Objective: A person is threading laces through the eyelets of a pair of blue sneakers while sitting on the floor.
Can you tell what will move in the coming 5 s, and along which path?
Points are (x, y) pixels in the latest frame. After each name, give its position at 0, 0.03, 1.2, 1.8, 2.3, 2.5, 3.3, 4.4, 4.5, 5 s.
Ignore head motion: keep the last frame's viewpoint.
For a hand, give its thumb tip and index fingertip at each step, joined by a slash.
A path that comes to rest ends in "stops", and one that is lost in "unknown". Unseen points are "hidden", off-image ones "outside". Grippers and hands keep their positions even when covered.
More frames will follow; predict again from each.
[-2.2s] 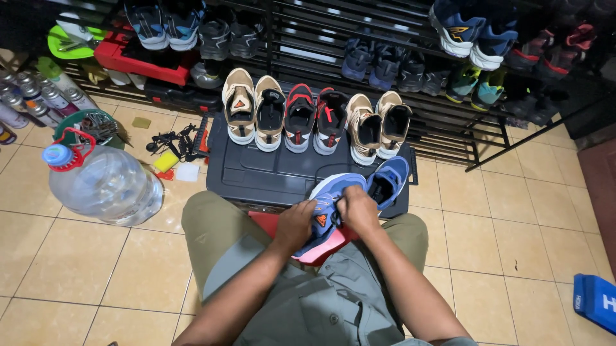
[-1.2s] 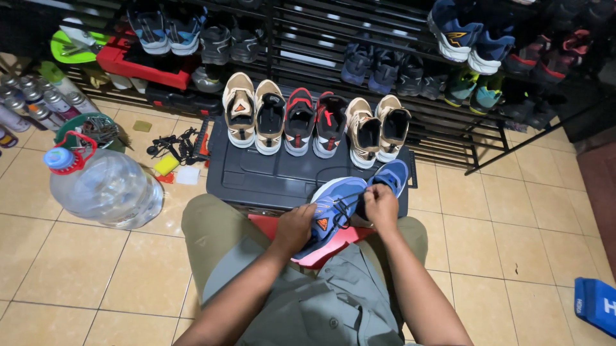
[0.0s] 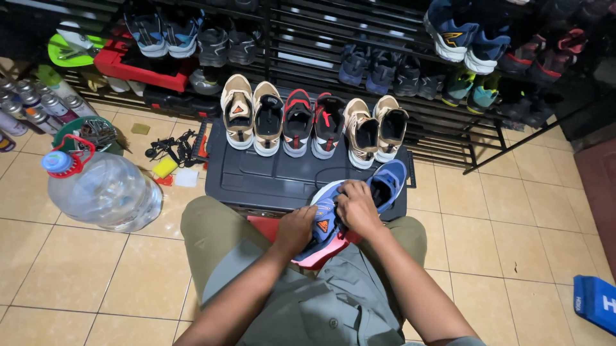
blue sneaker with orange tongue logo: (326, 216) (326, 216) (329, 215) (329, 217) (307, 223) (300, 225) (329, 214) stops
black shoelace: (337, 207) (337, 206) (347, 196) (344, 201) (316, 216) (314, 214) (342, 210) (341, 207) stops
left hand: (310, 221)/(317, 207) (310, 221)/(316, 207) (311, 220)/(316, 206) (311, 223)/(317, 208) (289, 235)/(294, 218) (280, 237)/(284, 221) (310, 219)/(316, 206) stops
right hand: (336, 205)/(339, 202) (338, 204)/(340, 201) (377, 176)/(376, 165) (352, 185)/(352, 186) (316, 212)/(317, 214) (319, 217)/(322, 217) (349, 211)/(351, 211) (344, 209)/(345, 203) (348, 205)/(347, 197) (340, 212)/(343, 211)

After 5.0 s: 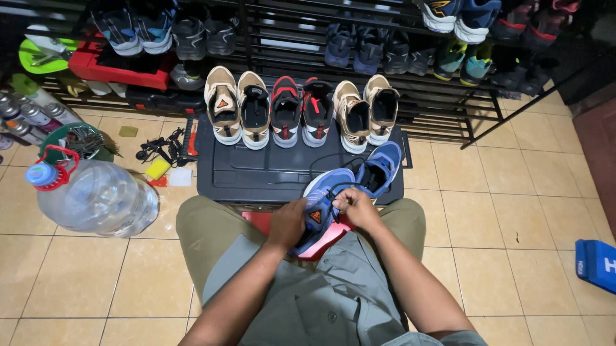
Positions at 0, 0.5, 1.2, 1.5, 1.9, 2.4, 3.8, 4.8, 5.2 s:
blue sneaker with orange tongue logo: (321, 207) (321, 207) (320, 206) (320, 199) (318, 199) (317, 198) (315, 196) (310, 193) (308, 192)
black shoelace: (334, 194) (336, 192) (339, 191) (345, 180) (339, 188) (343, 189) (342, 186) (338, 177) (340, 178)
left hand: (302, 211)/(306, 199) (302, 213)/(307, 200) (301, 212)/(305, 200) (300, 208)/(303, 195) (301, 207)/(302, 195) (300, 207)/(301, 195) (299, 205)/(298, 193) (294, 202)/(292, 189) (292, 201)/(290, 190)
right hand: (333, 203)/(336, 202) (332, 201)/(340, 203) (338, 199)/(343, 200) (361, 174)/(366, 178) (342, 187)/(348, 192) (337, 186)/(343, 197) (347, 187)/(345, 192) (334, 196)/(331, 187) (362, 189)/(362, 188)

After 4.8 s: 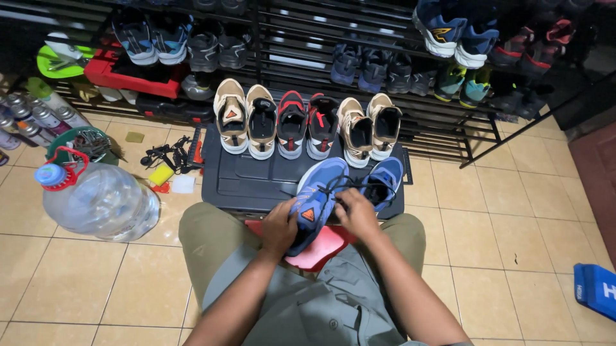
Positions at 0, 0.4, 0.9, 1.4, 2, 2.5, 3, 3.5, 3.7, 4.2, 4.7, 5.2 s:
blue sneaker with orange tongue logo: (314, 202) (312, 201) (313, 202) (316, 205) (322, 213) stops
black shoelace: (342, 187) (343, 189) (337, 192) (332, 199) (345, 198) (344, 207) (342, 213) (340, 207) (339, 208) (359, 194) (340, 207) (368, 196)
left hand: (298, 210)/(296, 198) (296, 209)/(294, 198) (297, 211)/(297, 201) (299, 214)/(302, 201) (298, 222)/(305, 208) (305, 219)/(311, 211) stops
right hand: (337, 206)/(335, 197) (364, 200)/(364, 200) (352, 211)/(351, 188) (338, 199)/(338, 199) (363, 191)/(368, 193) (352, 205)/(350, 193) (364, 195)/(367, 195) (343, 208)/(339, 199) (341, 204)/(345, 202) (388, 184)/(389, 172) (343, 204)/(347, 202) (397, 176)/(395, 167)

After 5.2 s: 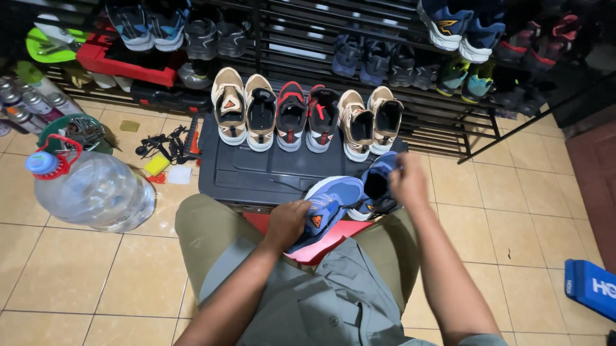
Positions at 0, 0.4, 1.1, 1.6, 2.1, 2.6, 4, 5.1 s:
blue sneaker with orange tongue logo: (324, 210) (324, 209) (320, 205) (321, 205) (318, 202) (321, 204) (333, 235) (333, 235)
black shoelace: (368, 190) (350, 197) (351, 195) (351, 202) (351, 195) (402, 196) (316, 188) (320, 222)
left hand: (304, 213)/(311, 203) (302, 213)/(310, 203) (299, 209)/(304, 198) (300, 209)/(304, 199) (298, 209)/(301, 197) (299, 204)/(299, 196) (282, 149)/(296, 172) (303, 164)/(358, 174)
right hand: (397, 171)/(396, 162) (348, 210)/(346, 204) (363, 203)/(365, 199) (362, 204)/(361, 191) (368, 195)/(371, 195) (443, 188)/(446, 189) (336, 211)/(334, 206) (340, 210)/(339, 213)

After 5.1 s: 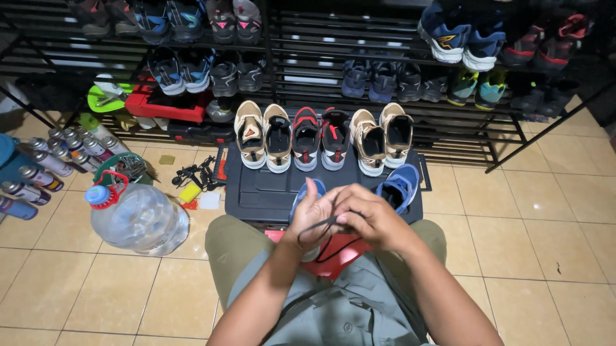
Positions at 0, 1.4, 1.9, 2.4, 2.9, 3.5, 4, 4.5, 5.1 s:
black shoelace: (322, 228) (335, 246) (336, 217) (315, 258) (335, 243) (339, 210) (332, 204) (329, 218) (334, 219)
left hand: (305, 177)/(357, 184) (361, 228)/(368, 231) (322, 212)/(325, 209) (318, 201)/(357, 196) (336, 210)/(340, 208) (324, 198)/(324, 195) (330, 220)/(331, 199) (338, 223)/(341, 203) (343, 223)/(339, 212)
right hand: (337, 215)/(337, 218) (346, 234)/(337, 192) (360, 217)/(351, 213) (328, 255)/(325, 256) (359, 216)/(351, 216) (365, 209)/(359, 206) (364, 200)/(361, 195) (350, 211)/(345, 209) (351, 216)/(347, 212)

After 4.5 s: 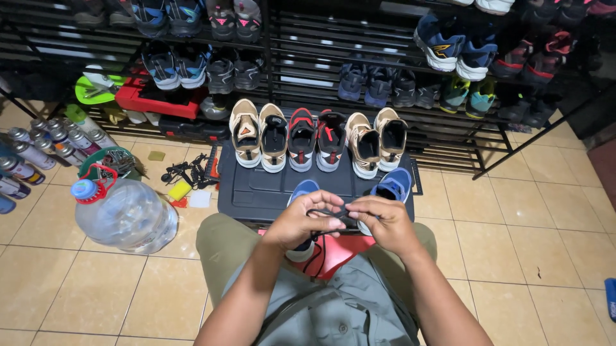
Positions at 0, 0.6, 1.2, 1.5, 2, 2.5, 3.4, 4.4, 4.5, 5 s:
black shoelace: (328, 217) (333, 219) (338, 219) (341, 216) (345, 218) (353, 215) (328, 250) (342, 214) (342, 214) (334, 225)
left hand: (337, 223)/(340, 203) (341, 223)/(337, 212) (341, 233)/(343, 207) (333, 214)/(334, 206) (358, 227)/(359, 192) (348, 218)/(348, 210) (353, 215)/(352, 219) (319, 212)/(323, 208) (318, 220)/(323, 211) (309, 182)/(367, 197)
right hand: (350, 210)/(346, 209) (350, 216)/(346, 212) (363, 211)/(358, 211) (369, 211)/(365, 212) (363, 211)/(357, 212) (374, 208)/(369, 208) (368, 212)/(364, 197) (355, 213)/(351, 203) (356, 214)/(351, 204) (358, 217)/(351, 213)

